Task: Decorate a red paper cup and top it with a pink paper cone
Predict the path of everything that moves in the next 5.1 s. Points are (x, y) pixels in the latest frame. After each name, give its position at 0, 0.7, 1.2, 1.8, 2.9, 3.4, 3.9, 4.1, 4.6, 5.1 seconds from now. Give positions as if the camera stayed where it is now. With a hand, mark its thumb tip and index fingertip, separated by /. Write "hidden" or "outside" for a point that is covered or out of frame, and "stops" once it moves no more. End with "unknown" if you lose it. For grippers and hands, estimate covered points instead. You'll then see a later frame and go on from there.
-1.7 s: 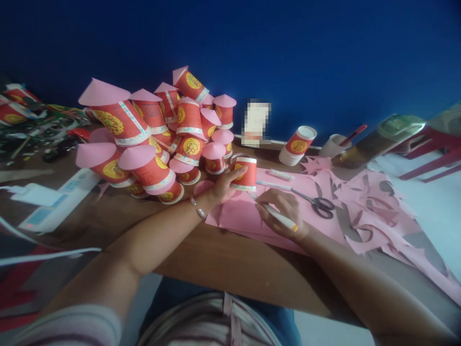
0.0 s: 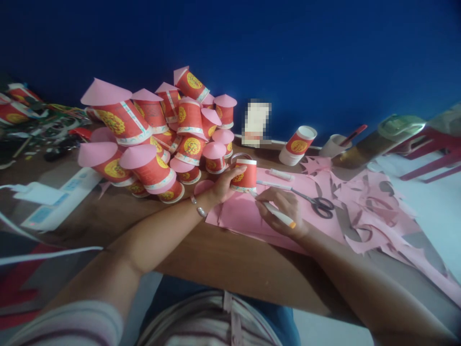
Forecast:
red paper cup with gold emblem: (245, 175) (245, 175) (245, 176) (245, 177) (251, 185) (252, 186) (252, 185) (251, 183) stops
white pen with orange end: (279, 215) (279, 214) (276, 213) (283, 209) (286, 203) (281, 208) (280, 207) (284, 203) (289, 198) (290, 197)
right hand: (258, 200)/(256, 203) (259, 199)/(257, 202) (260, 198)/(257, 197) (263, 194)/(264, 194) (264, 190)/(265, 188) (264, 192)/(261, 192) (264, 192)/(260, 192) (266, 190)/(263, 191) (270, 185)/(269, 187) (270, 184)/(270, 186)

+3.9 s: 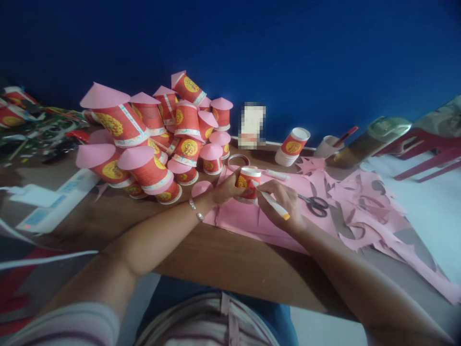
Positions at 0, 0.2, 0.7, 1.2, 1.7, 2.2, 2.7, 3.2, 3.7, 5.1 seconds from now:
white pen with orange end: (275, 206) (278, 202) (284, 197) (284, 196) (284, 195) (286, 203) (274, 211) (272, 209) (270, 210) (274, 207)
left hand: (256, 194)/(258, 172) (251, 190)/(256, 171) (247, 187)/(256, 174) (245, 186)/(257, 171) (245, 185)/(256, 171) (246, 184)/(253, 174) (255, 194)/(260, 170) (256, 193)/(260, 170) (255, 193)/(259, 169) (251, 190)/(259, 168)
right hand: (259, 192)/(256, 192) (262, 189)/(259, 190) (265, 185)/(264, 186) (265, 184)/(265, 186) (265, 184)/(265, 186) (266, 188)/(265, 191) (259, 196)/(254, 197) (259, 193)/(254, 195) (258, 196)/(253, 198) (260, 193)/(258, 197)

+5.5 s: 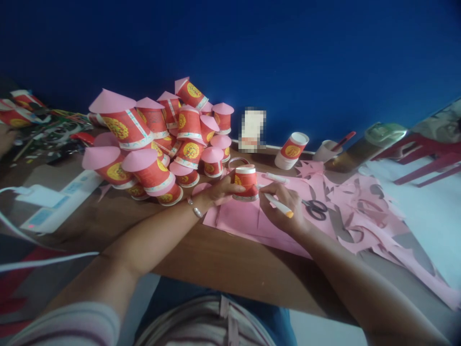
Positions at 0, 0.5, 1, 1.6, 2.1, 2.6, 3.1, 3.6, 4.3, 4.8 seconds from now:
white pen with orange end: (278, 205) (281, 201) (283, 202) (269, 211) (276, 206) (281, 200) (282, 198) (280, 206) stops
right hand: (265, 192)/(261, 194) (265, 191)/(263, 192) (266, 191)/(264, 193) (256, 198)/(252, 199) (262, 193)/(258, 194) (266, 189)/(263, 191) (266, 188)/(265, 191) (264, 192)/(260, 194) stops

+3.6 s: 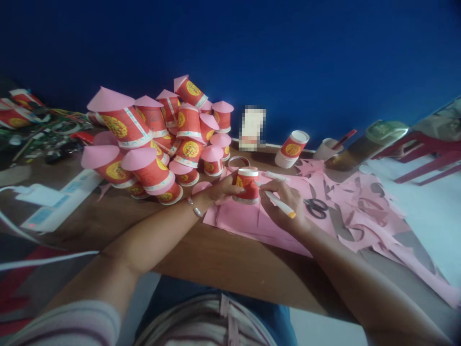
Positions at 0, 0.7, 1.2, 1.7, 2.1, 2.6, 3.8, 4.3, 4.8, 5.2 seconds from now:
red paper cup with gold emblem: (247, 185) (247, 185) (246, 185) (246, 180) (251, 173) (245, 176) (247, 183) stops
white pen with orange end: (280, 205) (281, 203) (280, 203) (290, 188) (284, 189) (279, 198) (277, 206) stops
left hand: (247, 191)/(258, 174) (247, 192)/(258, 173) (247, 191)/(257, 175) (248, 185)/(254, 168) (247, 175)/(251, 168) (253, 182)/(254, 169) (250, 191)/(252, 185) (252, 192)/(254, 184) stops
right hand: (264, 190)/(260, 192) (264, 191)/(261, 194) (263, 192)/(260, 195) (272, 179)/(271, 176) (270, 178)/(267, 176) (264, 187)/(261, 180) (262, 192)/(259, 193) stops

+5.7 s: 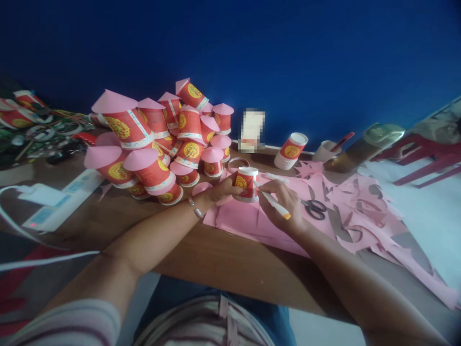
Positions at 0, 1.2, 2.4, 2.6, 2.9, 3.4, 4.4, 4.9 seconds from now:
white pen with orange end: (277, 206) (282, 197) (282, 209) (271, 214) (271, 211) (278, 206) (282, 207) (274, 209)
right hand: (262, 192)/(259, 194) (265, 186)/(265, 188) (262, 193)/(261, 196) (255, 200)/(253, 202) (256, 198)/(254, 200) (263, 191)/(261, 195) (264, 191)/(262, 195) (259, 195)/(256, 198)

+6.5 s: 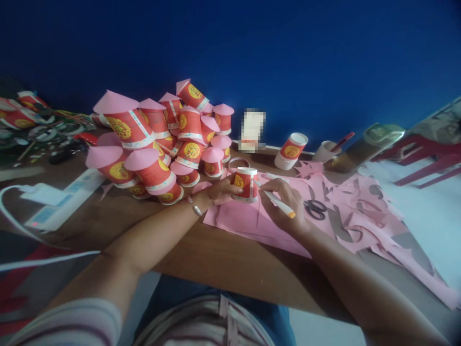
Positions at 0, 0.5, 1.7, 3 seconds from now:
white pen with orange end: (279, 204) (280, 203) (279, 202) (261, 208)
left hand: (245, 192)/(252, 185) (245, 192)/(252, 186) (243, 191)/(251, 183) (249, 190)/(258, 173)
right hand: (263, 191)/(261, 193) (263, 190)/(262, 192) (263, 193)/(261, 195) (254, 200)/(246, 196)

